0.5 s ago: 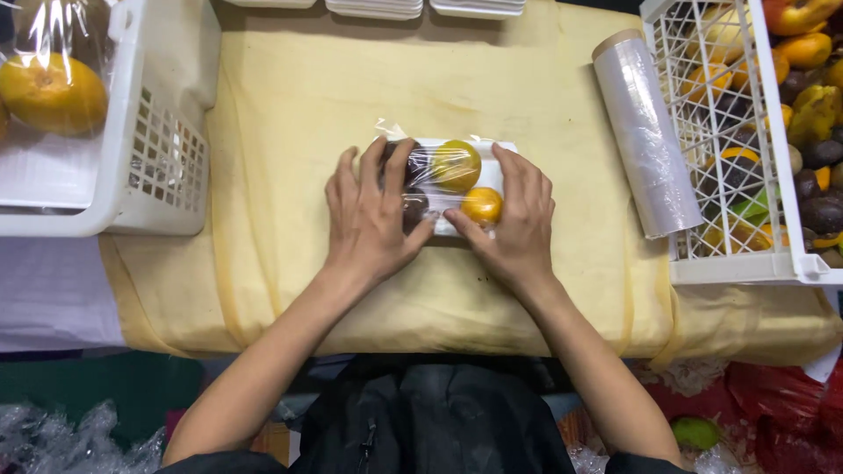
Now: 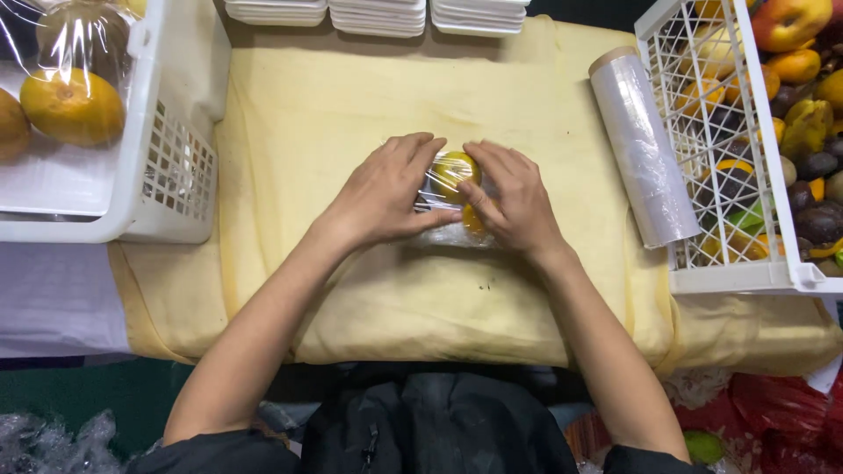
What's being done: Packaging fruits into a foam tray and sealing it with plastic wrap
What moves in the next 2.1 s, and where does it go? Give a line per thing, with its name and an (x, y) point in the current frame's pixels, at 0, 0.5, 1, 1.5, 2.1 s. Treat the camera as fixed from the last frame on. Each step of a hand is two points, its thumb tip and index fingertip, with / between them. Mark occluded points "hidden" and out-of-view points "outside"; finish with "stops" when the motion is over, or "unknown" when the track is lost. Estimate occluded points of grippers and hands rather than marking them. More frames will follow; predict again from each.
plastic-wrapped white foam tray of fruit: (450, 195) (446, 194) (444, 192) (429, 165) hidden
left hand: (459, 217)/(444, 138) (440, 188)/(402, 106) (411, 197)/(371, 163) (372, 139)/(375, 136) unknown
right hand: (462, 179)/(465, 144) (498, 151)/(500, 121) (498, 191)/(516, 161) (515, 158)/(522, 124) (506, 155)/(510, 117)

